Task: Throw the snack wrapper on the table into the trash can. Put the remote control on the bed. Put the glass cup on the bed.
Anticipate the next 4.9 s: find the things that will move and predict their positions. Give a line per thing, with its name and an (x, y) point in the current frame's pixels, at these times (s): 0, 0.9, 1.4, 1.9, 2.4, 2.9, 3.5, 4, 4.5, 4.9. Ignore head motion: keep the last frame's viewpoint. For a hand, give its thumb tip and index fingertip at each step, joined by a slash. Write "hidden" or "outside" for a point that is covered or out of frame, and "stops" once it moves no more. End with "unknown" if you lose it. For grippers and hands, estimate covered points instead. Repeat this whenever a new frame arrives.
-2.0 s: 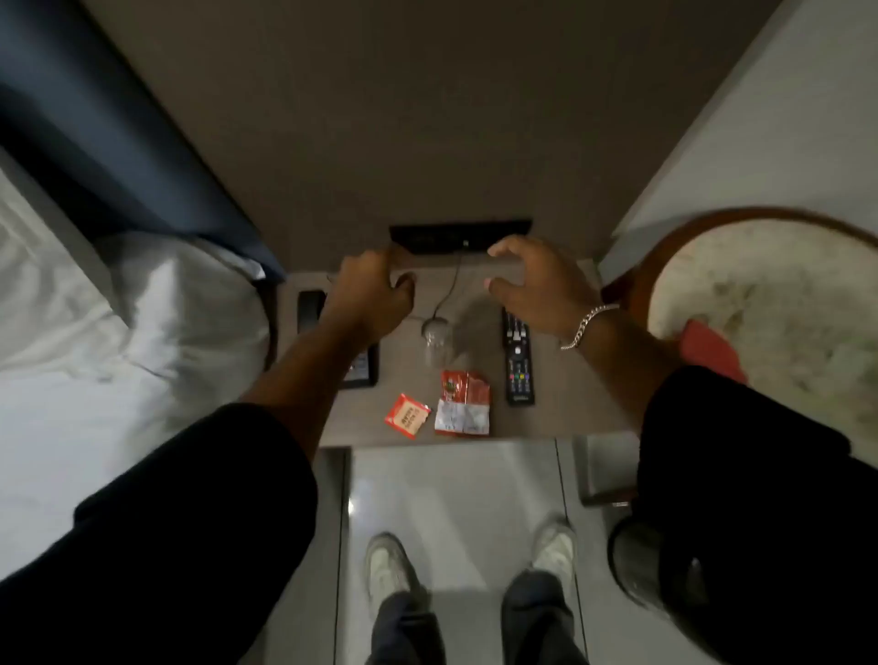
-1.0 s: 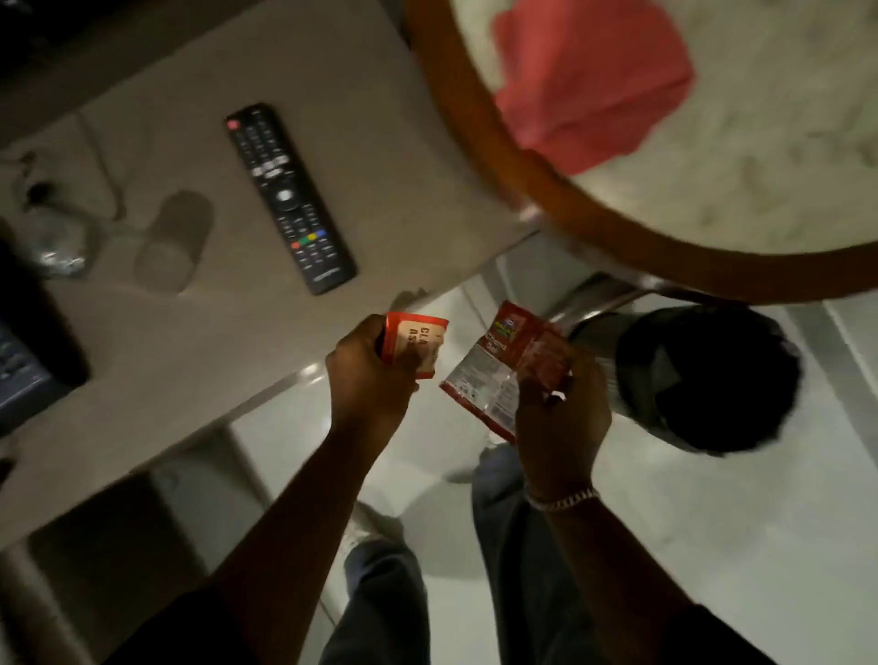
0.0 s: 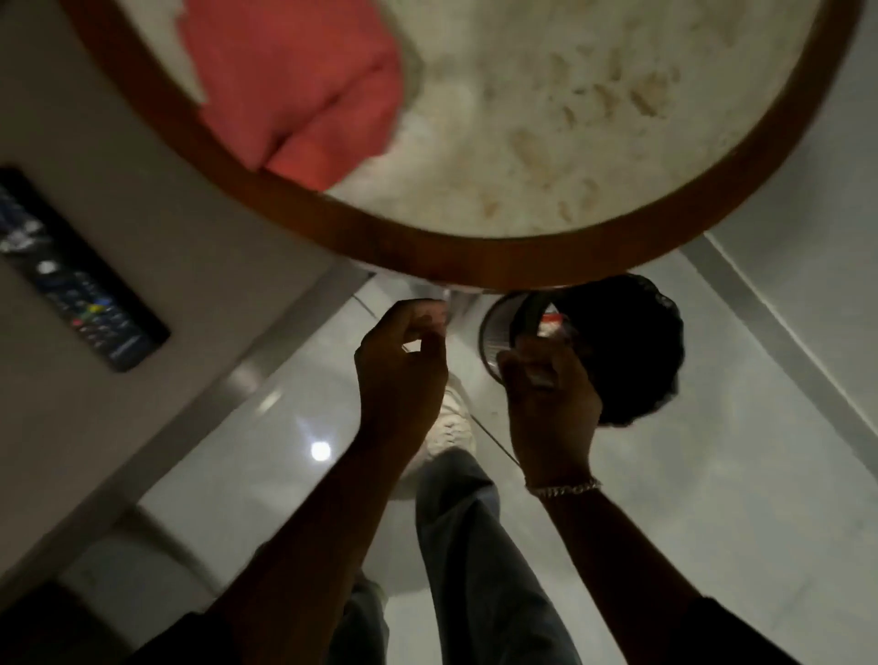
black TV remote control: (66, 274) outside hidden outside outside stops
left hand: (437, 328)/(444, 312) outside unknown
right hand: (504, 358)/(521, 346) outside unknown

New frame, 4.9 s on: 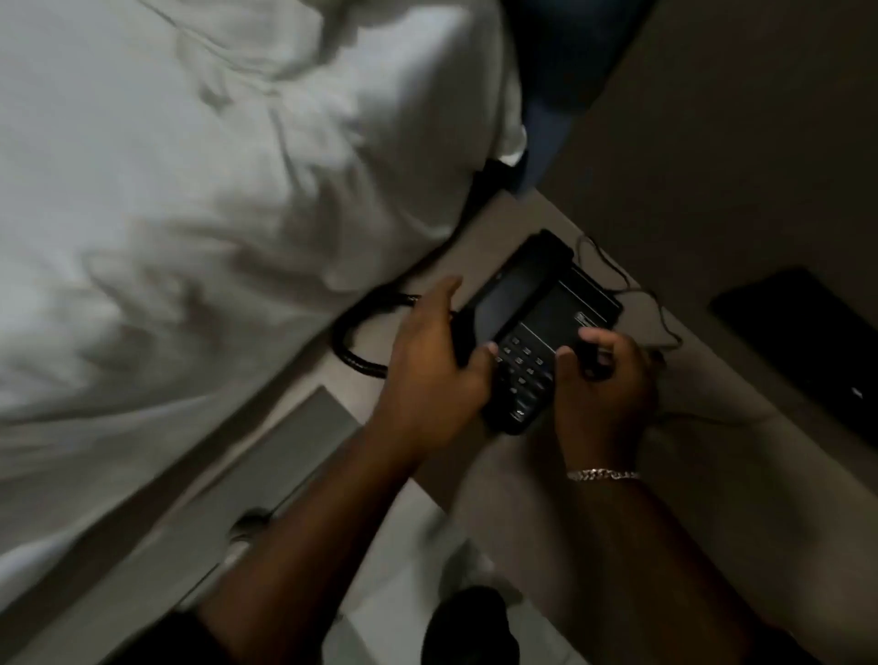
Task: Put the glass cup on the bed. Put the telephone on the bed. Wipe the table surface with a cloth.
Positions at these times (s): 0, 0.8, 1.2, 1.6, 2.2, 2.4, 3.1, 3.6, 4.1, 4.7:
black corded telephone: (532, 329) (262, 150) outside outside hidden hidden hidden hidden hidden hidden
red cleaning cloth: outside outside outside outside outside outside (750, 576) (836, 522) (737, 442) (535, 249)
left hand: (494, 349)/(461, 285) (215, 235)/(64, 80) outside outside outside outside (712, 570)/(720, 506) (756, 525)/(756, 447) (717, 473)/(717, 408) (509, 307)/(505, 248)
right hand: (560, 356)/(583, 338) (352, 253)/(388, 119) outside (103, 111)/(113, 48) outside outside (804, 631)/(828, 594) (860, 537)/outside (738, 457)/(762, 427) (520, 261)/(531, 228)

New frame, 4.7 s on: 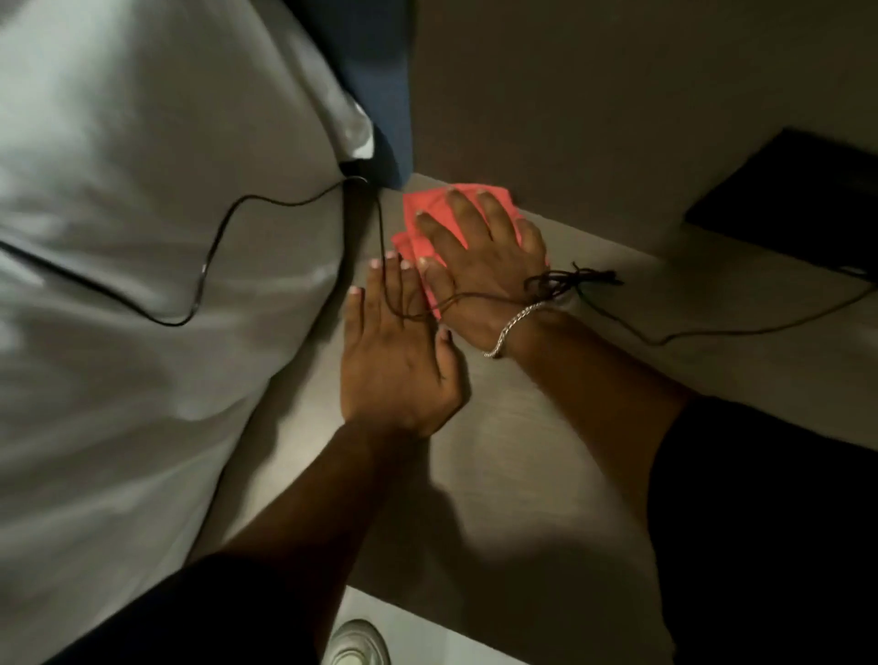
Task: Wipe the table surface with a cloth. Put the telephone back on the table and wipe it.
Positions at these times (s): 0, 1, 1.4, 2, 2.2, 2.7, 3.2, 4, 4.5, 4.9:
black corded telephone: hidden hidden hidden hidden hidden hidden hidden outside (161, 519) (496, 383)
red cleaning cloth: (453, 240) outside outside outside (751, 563) (413, 458) (593, 590) (619, 624) (642, 656) (642, 656)
left hand: (443, 331)/(407, 261) (687, 584)/(617, 493) (586, 532)/(534, 434) (567, 521)/(511, 424) (564, 531)/(507, 429) (337, 504)/(332, 429) (459, 610)/(412, 509) unknown
right hand: (433, 267)/(431, 221) (843, 649)/(847, 574) outside/(841, 595) outside (694, 564)/(716, 504) (411, 492)/(394, 432) (570, 615)/(589, 547) outside (303, 656)/(390, 548) (532, 455)/(570, 401)

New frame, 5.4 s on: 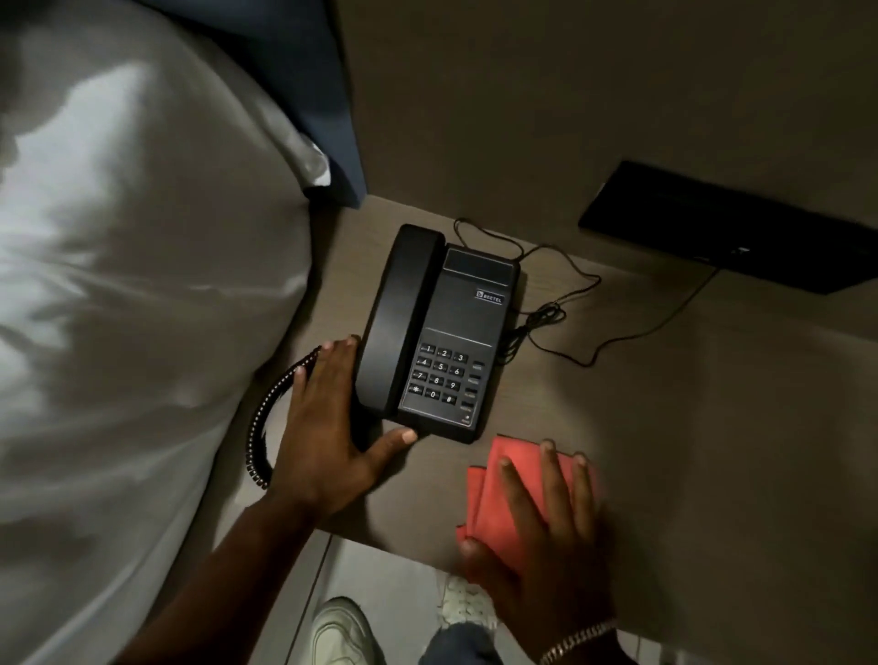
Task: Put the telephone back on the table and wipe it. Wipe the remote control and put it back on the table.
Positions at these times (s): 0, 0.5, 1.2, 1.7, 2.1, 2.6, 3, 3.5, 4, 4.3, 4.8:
black TV remote control: outside outside outside outside outside outside hidden (576, 466) (875, 558) outside outside
red cleaning cloth: (524, 499) (442, 290) (369, 275) (301, 489) hidden hidden hidden outside outside outside (736, 631)
left hand: (410, 425)/(358, 339) (391, 415)/(345, 341) (390, 411)/(351, 346) (336, 450)/(318, 385) outside outside outside (535, 571)/(574, 505) (770, 528)/(767, 498) (781, 509)/(751, 494) (475, 448)/(492, 423)
right hand: (470, 533)/(503, 469) (430, 304)/(454, 255) (362, 306)/(382, 257) (336, 469)/(291, 438) outside unknown

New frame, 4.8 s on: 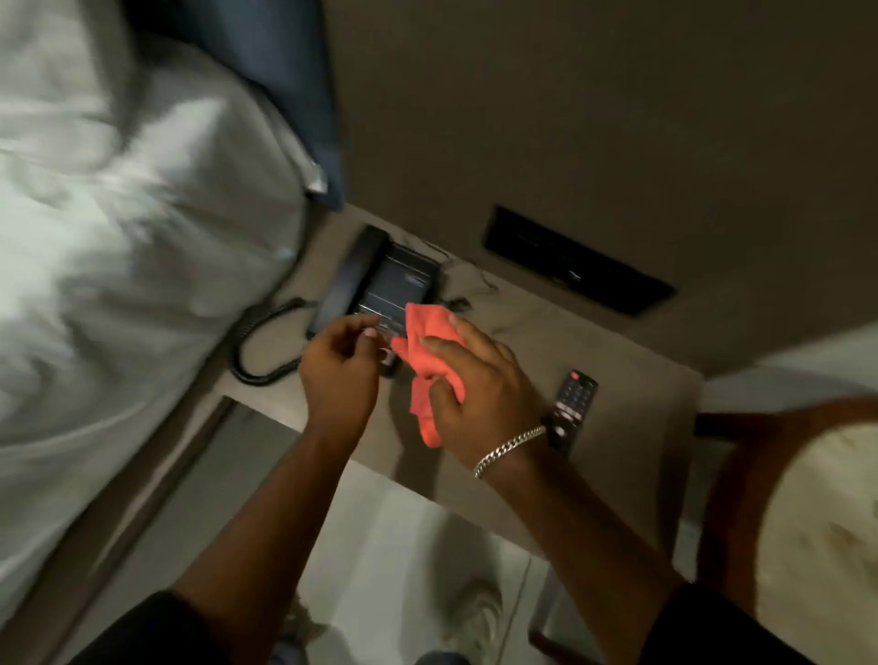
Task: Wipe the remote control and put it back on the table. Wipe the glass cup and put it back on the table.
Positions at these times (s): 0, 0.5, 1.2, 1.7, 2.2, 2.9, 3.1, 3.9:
clear glass cup: outside outside outside (389, 321) (526, 350) (475, 368) stops
red cleaning cloth: (432, 367) outside outside (420, 300) (574, 385) (582, 435) (593, 437) (832, 636)
left hand: (366, 333)/(378, 322) outside outside (367, 281)/(415, 275) (516, 303)/(557, 323) (485, 394)/(475, 352) (513, 388)/(480, 340) (810, 567)/(838, 527)
right hand: (443, 383)/(424, 343) outside outside (418, 282)/(416, 249) (577, 352)/(569, 343) (594, 424)/(607, 387) (595, 432)/(621, 391) outside

